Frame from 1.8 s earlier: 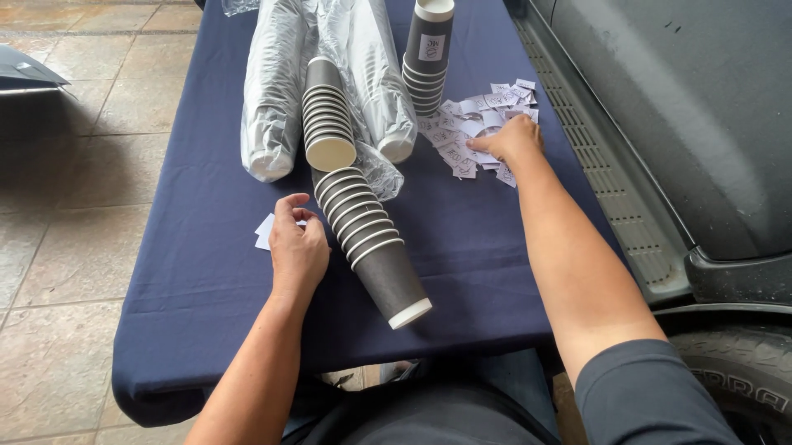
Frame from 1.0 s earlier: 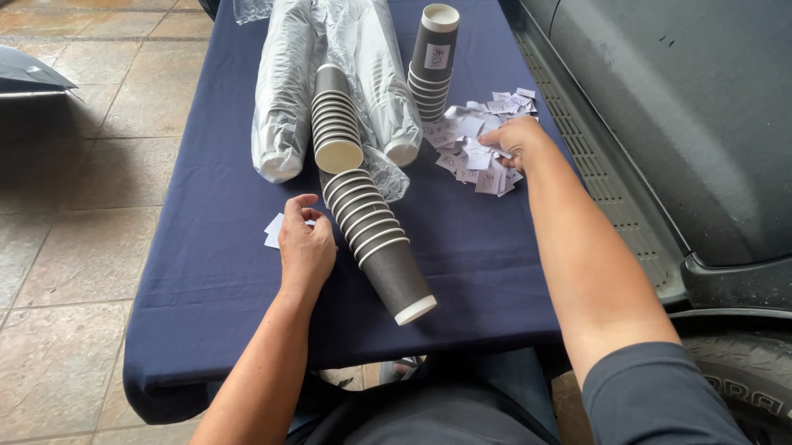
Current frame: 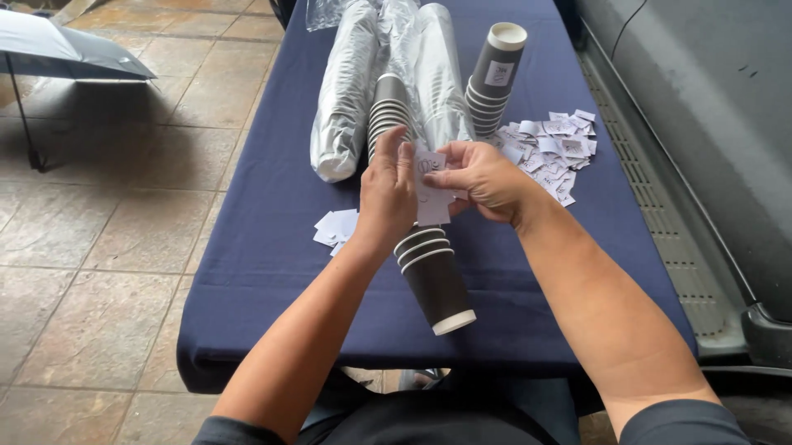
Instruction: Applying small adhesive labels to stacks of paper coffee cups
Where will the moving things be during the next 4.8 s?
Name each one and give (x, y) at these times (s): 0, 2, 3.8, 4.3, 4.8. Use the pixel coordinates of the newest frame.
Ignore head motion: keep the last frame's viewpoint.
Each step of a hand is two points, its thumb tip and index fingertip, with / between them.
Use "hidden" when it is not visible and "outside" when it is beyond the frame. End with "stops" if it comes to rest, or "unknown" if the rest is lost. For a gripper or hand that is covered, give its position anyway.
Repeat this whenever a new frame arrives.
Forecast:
small bunch of white labels: (431, 185) (224, 424) hidden hidden hidden
left hand: (405, 144)/(404, 126) (214, 425)/(235, 413) unknown
right hand: (421, 178)/(427, 166) (566, 168)/(562, 164) (515, 176)/(540, 168) (516, 179)/(540, 172) (560, 166)/(567, 161)

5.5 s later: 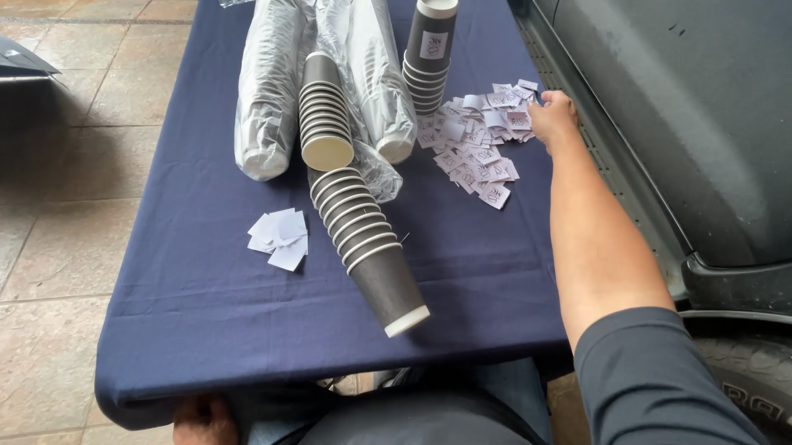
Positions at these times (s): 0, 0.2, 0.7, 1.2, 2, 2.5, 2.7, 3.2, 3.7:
large bunch of white labels: (521, 117) (505, 117) (489, 140) (482, 138) (509, 127) (552, 136) (534, 151) (472, 161) (438, 145)
left hand: (213, 397)/(204, 395) (217, 393)/(202, 388) (220, 389)/(208, 385) (216, 389)/(208, 388) (215, 394)/(212, 386) (232, 341)/(217, 338) (347, 215)/(317, 176) (451, 133)/(434, 123) (445, 150)/(425, 135)
right hand: (530, 104)/(543, 96) (493, 109)/(514, 97) (465, 150)/(508, 139) (461, 149)/(501, 126) (507, 129)/(529, 102) (547, 141)/(551, 119) (523, 151)/(532, 130) (462, 153)/(464, 141) (460, 145)/(441, 138)

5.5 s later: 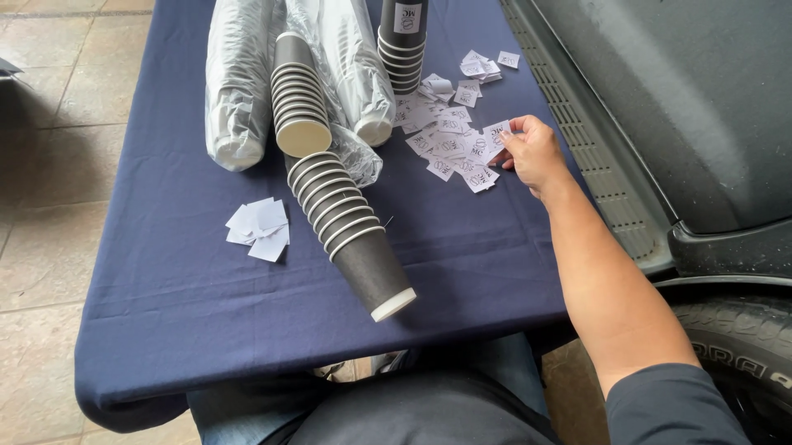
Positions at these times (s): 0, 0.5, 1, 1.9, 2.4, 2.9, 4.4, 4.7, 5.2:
white MC logo sticker: (497, 136) (498, 137) (503, 119) (408, 143) (366, 159) (329, 166) (342, 152) stops
right hand: (503, 132)/(504, 128) (503, 135)/(505, 130) (507, 124)/(515, 112) (410, 142)/(413, 128) (372, 150)/(375, 135) (329, 160)/(335, 148) (336, 175)/(333, 168) stops

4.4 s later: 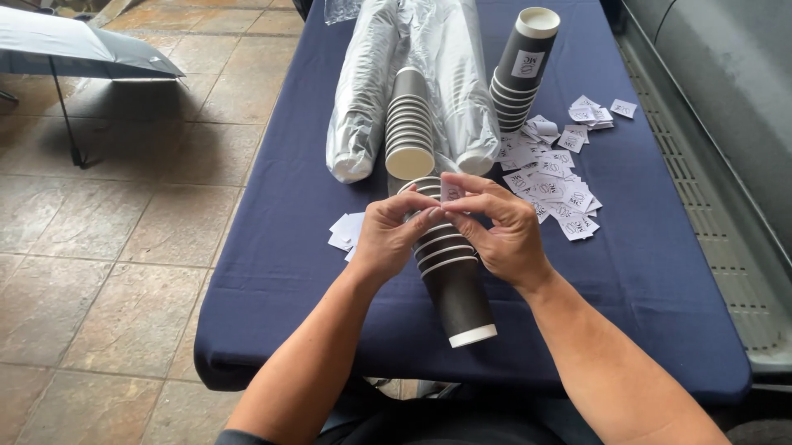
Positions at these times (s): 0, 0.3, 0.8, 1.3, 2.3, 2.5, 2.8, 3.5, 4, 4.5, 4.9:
stack of dark paper cups: (445, 256) (445, 256) (445, 256) (445, 256) (445, 256) (445, 256) (445, 256) (445, 256) (445, 256) (439, 254) (438, 240)
single dark paper cup: (460, 303) (460, 303) (460, 303) (460, 303) (460, 303) (460, 303) (460, 303) (460, 303) (460, 303) (448, 303) (430, 303)
white MC logo sticker: (452, 193) (449, 194) (451, 194) (452, 192) (442, 204) (441, 207) (475, 184) (440, 209) (446, 214) (500, 206) (537, 199)
left hand: (445, 211)/(444, 206) (445, 211)/(444, 206) (444, 212)/(443, 207) (444, 213)/(443, 207) (440, 215)/(440, 211) (444, 216)/(442, 215) (405, 215)/(407, 212) (430, 226)/(439, 210) (429, 231)/(429, 212) (473, 283)/(412, 246) (428, 278)/(440, 256)
right hand: (443, 214)/(443, 207) (444, 215)/(443, 207) (442, 215)/(441, 210) (444, 213)/(441, 209) (434, 224)/(439, 209) (446, 213)/(445, 209) (496, 183)/(493, 183) (447, 221)/(444, 219) (459, 205)/(461, 203) (464, 281)/(508, 221) (498, 271)/(545, 213)

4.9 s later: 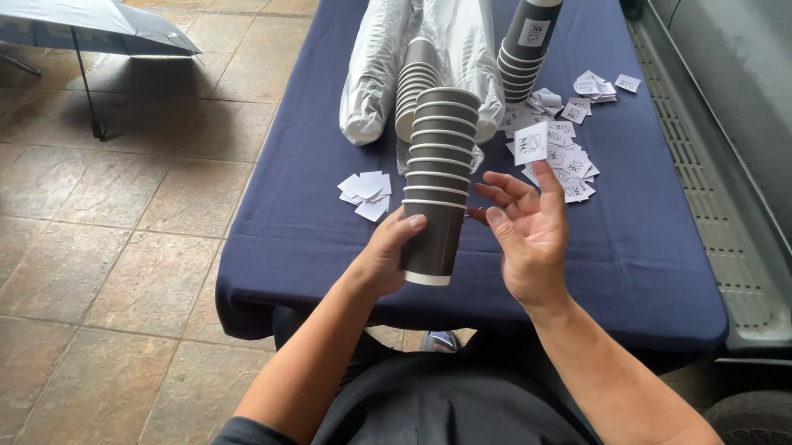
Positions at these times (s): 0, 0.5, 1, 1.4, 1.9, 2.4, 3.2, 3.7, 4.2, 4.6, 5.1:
stack of dark paper cups: (439, 183) (468, 170) (440, 162) (440, 165) (440, 166) (438, 166) (455, 177) (478, 184) (530, 165) (459, 229) (434, 190)
single dark paper cup: (431, 242) (455, 239) (442, 226) (442, 227) (442, 229) (441, 231) (453, 240) (462, 248) (408, 212) (419, 114) (427, 115)
white MC logo sticker: (531, 143) (534, 158) (513, 170) (464, 228) (456, 226) (452, 226) (458, 238) (473, 248) (417, 215) (432, 121) hidden
left hand: (430, 216)/(441, 201) (436, 207)/(427, 169) (428, 186)/(437, 170) (424, 191)/(430, 178) (423, 192)/(429, 178) (464, 220)/(434, 185) (471, 231)/(452, 191) (486, 251)/(447, 185) (430, 201)/(412, 163) (417, 101)/(406, 95) (457, 169)/(408, 138)
right hand: (493, 210)/(537, 158) (482, 220)/(535, 172) (527, 194)/(531, 180) (480, 222)/(478, 227) (466, 219)/(466, 225) (454, 220)/(473, 213) (460, 232)/(476, 187) (449, 206)/(485, 165) (547, 163)/(505, 163) (479, 243)/(444, 223) (523, 163)/(526, 162)

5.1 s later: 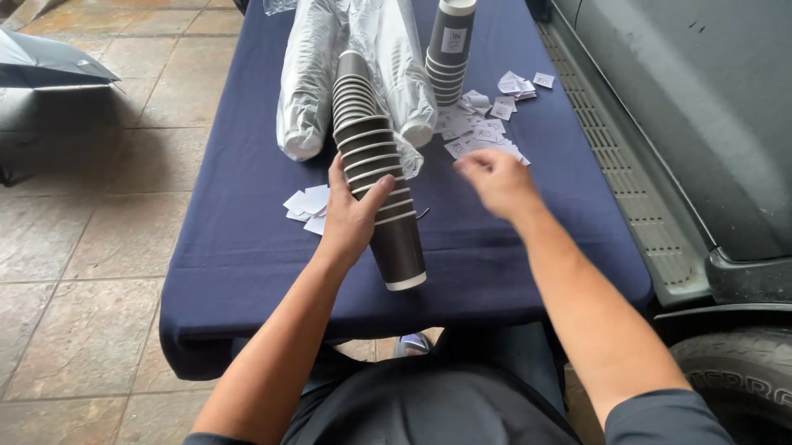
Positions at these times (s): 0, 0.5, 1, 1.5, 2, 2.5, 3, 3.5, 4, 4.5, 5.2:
stack of dark paper cups: (380, 198) (384, 214) (374, 213) stops
single dark paper cup: (363, 126) (368, 150) hidden hidden hidden hidden hidden hidden hidden hidden hidden
white MC logo sticker: hidden (519, 164) (427, 178) (401, 185) stops
left hand: (398, 175)/(349, 150) (390, 183)/(349, 179) (402, 181)/(400, 183) (391, 189)/(396, 191) (401, 195)/(402, 192) stops
right hand: (462, 162)/(465, 161) (515, 161)/(526, 151) (430, 165)/(435, 162) (389, 199)/(394, 190) (394, 201)/(397, 192) stops

